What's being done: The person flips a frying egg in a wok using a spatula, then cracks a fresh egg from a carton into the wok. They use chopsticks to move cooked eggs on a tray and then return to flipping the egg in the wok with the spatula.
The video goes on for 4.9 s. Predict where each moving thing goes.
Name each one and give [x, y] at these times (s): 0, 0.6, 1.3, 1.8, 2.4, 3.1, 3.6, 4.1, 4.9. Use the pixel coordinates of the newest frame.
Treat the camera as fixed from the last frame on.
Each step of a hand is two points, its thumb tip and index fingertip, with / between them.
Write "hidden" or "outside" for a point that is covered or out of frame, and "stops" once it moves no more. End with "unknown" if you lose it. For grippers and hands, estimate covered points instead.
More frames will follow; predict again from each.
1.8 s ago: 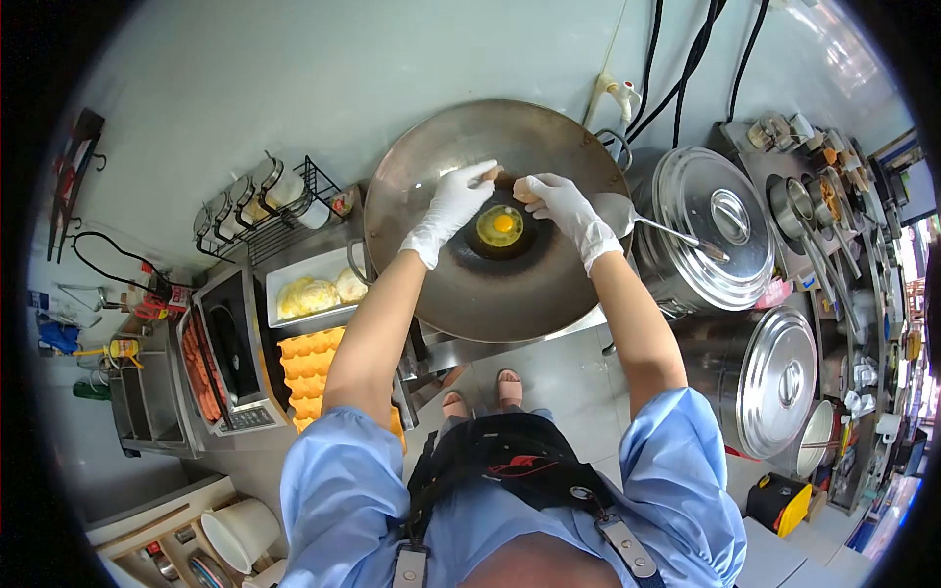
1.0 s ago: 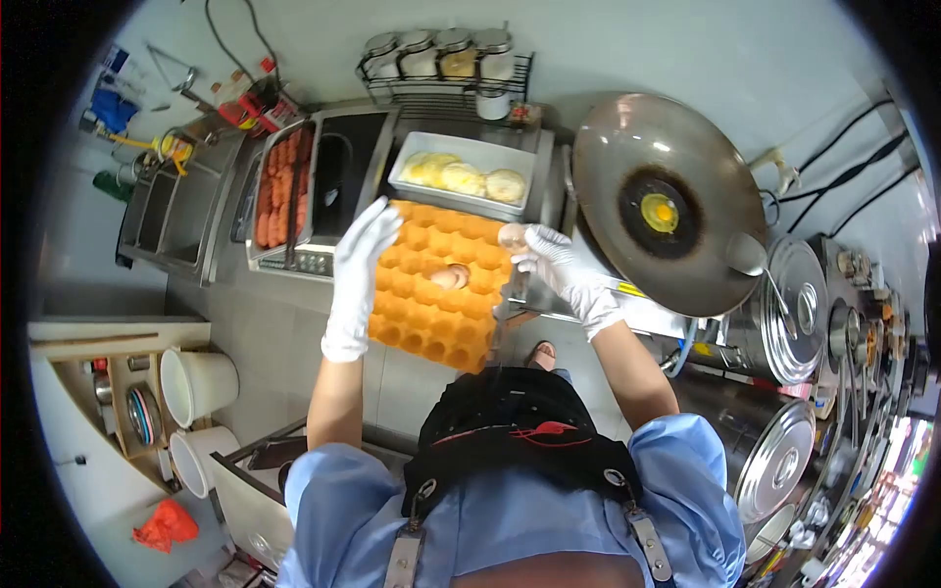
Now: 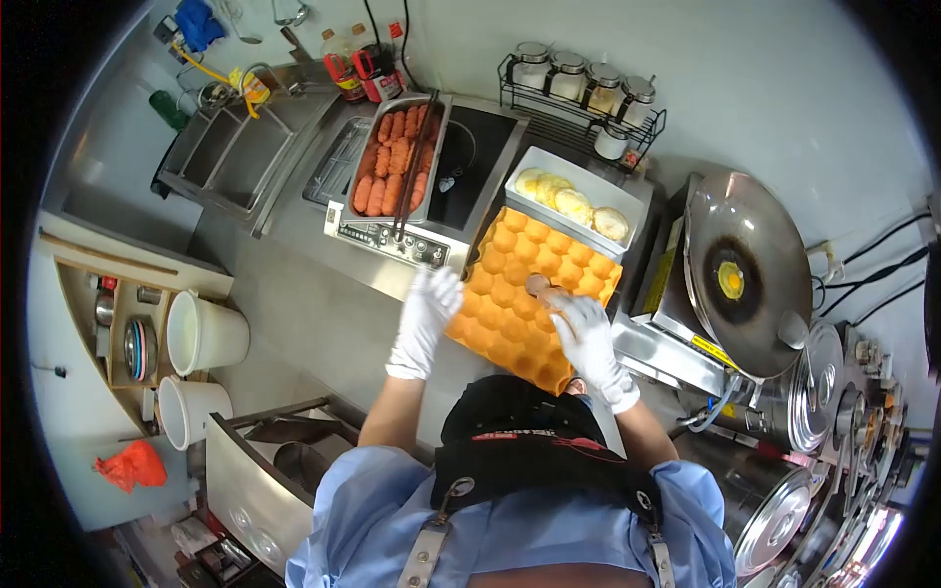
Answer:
pair of long black chopsticks: [416, 165] [417, 167] [544, 257] [643, 273] [644, 230] [635, 225] [636, 223] [658, 246] [675, 275]
left hand: [419, 266]/[448, 269] [402, 217]/[419, 227] [524, 307]/[536, 327] [582, 331]/[595, 350] [450, 294]/[468, 295] [462, 293]/[481, 295] [462, 295]/[481, 297] [465, 297]/[485, 301] [472, 301]/[490, 305]
right hand: [558, 319]/[560, 301] [621, 360]/[625, 352] [587, 321]/[603, 282] [644, 278]/[646, 264] [657, 224]/[652, 221] [643, 218]/[639, 218] [643, 215]/[638, 215] [671, 245]/[667, 240] [673, 272]/[673, 269]

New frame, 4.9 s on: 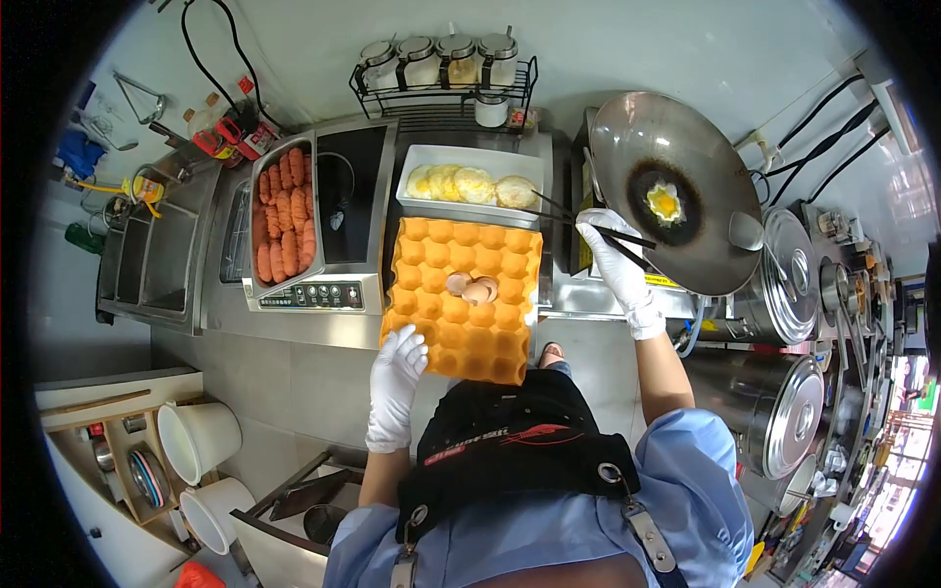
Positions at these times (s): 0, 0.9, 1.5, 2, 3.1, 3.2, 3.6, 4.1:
pair of long black chopsticks: [591, 228] [589, 222] [609, 264] [584, 223] [556, 292] [536, 302] [522, 340] [533, 333]
left hand: [391, 333]/[411, 330] [393, 326]/[414, 323] [423, 313]/[445, 311] [401, 332]/[424, 329] [441, 320]/[464, 322] [460, 317]/[485, 321] [501, 311]/[524, 316] [515, 294]/[525, 303]
right hand: [584, 229]/[584, 225] [574, 224]/[578, 218] [602, 263]/[606, 252] [583, 218]/[586, 212] [541, 301]/[551, 283] [522, 326]/[530, 304] [511, 373]/[513, 347] [548, 372]/[554, 345]

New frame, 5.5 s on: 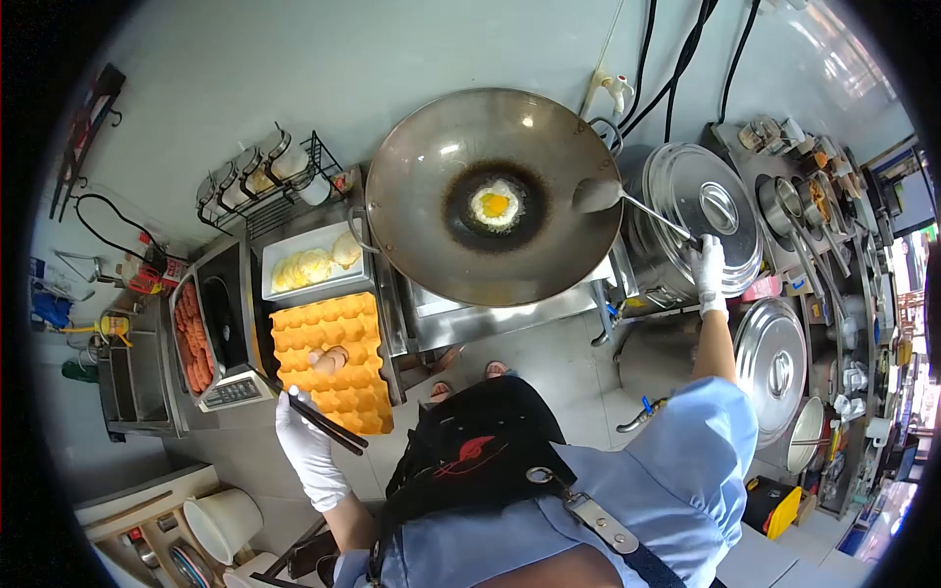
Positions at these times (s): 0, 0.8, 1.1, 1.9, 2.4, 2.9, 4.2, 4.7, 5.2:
pair of long black chopsticks: [312, 415] [295, 408] [291, 416] [295, 414] [292, 411] [296, 408] [298, 413] stops
metal spatula with dark handle: [650, 215] [564, 217] [528, 208] [548, 205] [533, 221] [532, 216] [529, 217] [546, 216] [543, 222]
right hand: [692, 249]/[700, 239] [588, 234]/[590, 241] [554, 223]/[551, 226] [570, 236]/[576, 225] [552, 240]/[549, 246] [553, 243]/[555, 234] [552, 243]/[550, 240] [561, 241]/[562, 238] [564, 240]/[558, 244]

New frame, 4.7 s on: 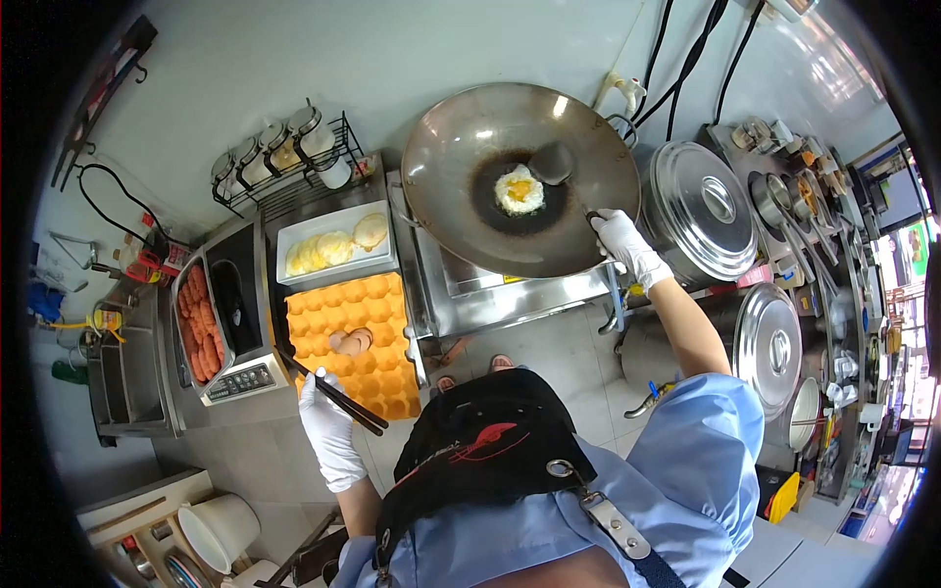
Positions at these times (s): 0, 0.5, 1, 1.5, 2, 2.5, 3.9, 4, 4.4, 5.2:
metal spatula with dark handle: [578, 197] [578, 201] [574, 190] [562, 210] [573, 198] [577, 191] [583, 200] [579, 203] [576, 208] [575, 198]
right hand: [593, 219]/[590, 218] [597, 217]/[590, 221] [591, 218]/[592, 209] [580, 225]/[574, 227] [595, 219]/[587, 219] [594, 218]/[595, 211] [597, 223]/[599, 216] [592, 226]/[593, 219] [591, 222]/[586, 229] [589, 222]/[588, 219]

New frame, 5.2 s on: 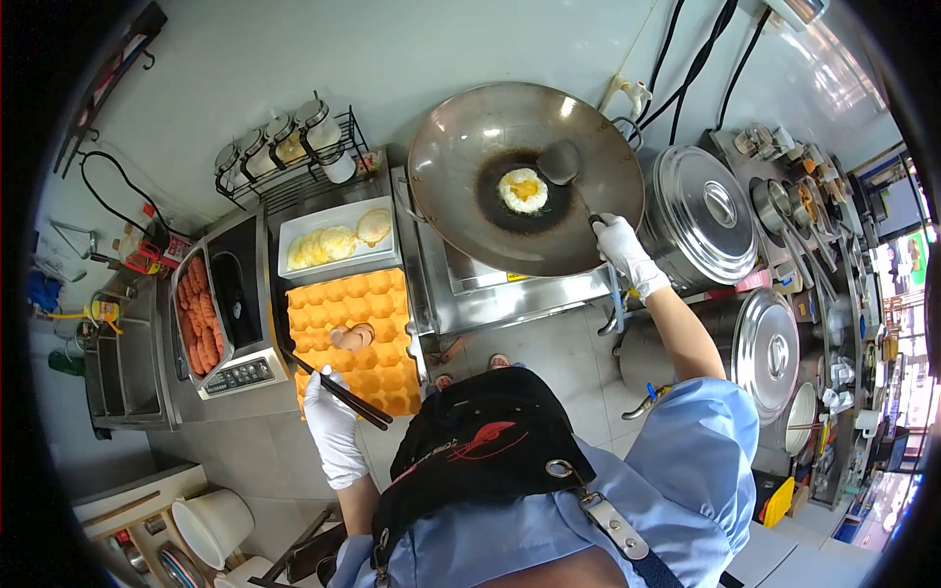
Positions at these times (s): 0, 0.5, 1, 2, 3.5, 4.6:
metal spatula with dark handle: [581, 198] [578, 206] [570, 189] [592, 223] [601, 235] [603, 234]
right hand: [594, 223]/[593, 219] [597, 221]/[590, 228] [592, 224]/[594, 214] [608, 294]/[624, 267] [610, 308]/[630, 287] [609, 305]/[628, 292]

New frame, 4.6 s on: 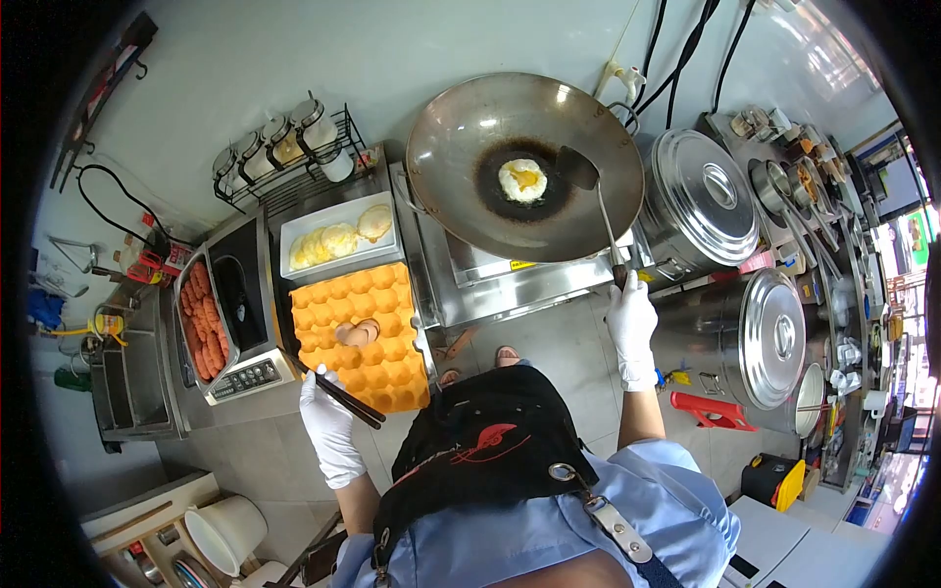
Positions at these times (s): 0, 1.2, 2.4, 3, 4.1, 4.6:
pair of long black chopsticks: [332, 390] [334, 380] [333, 383] [336, 382] [350, 378] [349, 376]
metal spatula with dark handle: [604, 218] [601, 218] [601, 206] [585, 196] [611, 154] [601, 165]
egg with bright yellow yolk: [522, 179] [522, 179] [522, 179] [519, 178] [537, 191] [507, 168]
left hand: [312, 371]/[322, 369] [313, 362]/[324, 361] [312, 366]/[324, 365] [314, 366]/[326, 365] [330, 363]/[342, 362] [329, 358]/[340, 357]
right hand: [614, 289]/[632, 275] [615, 291]/[635, 274] [646, 195]/[660, 188] [626, 188]/[642, 184] [655, 157]/[667, 150] [648, 221]/[663, 214]

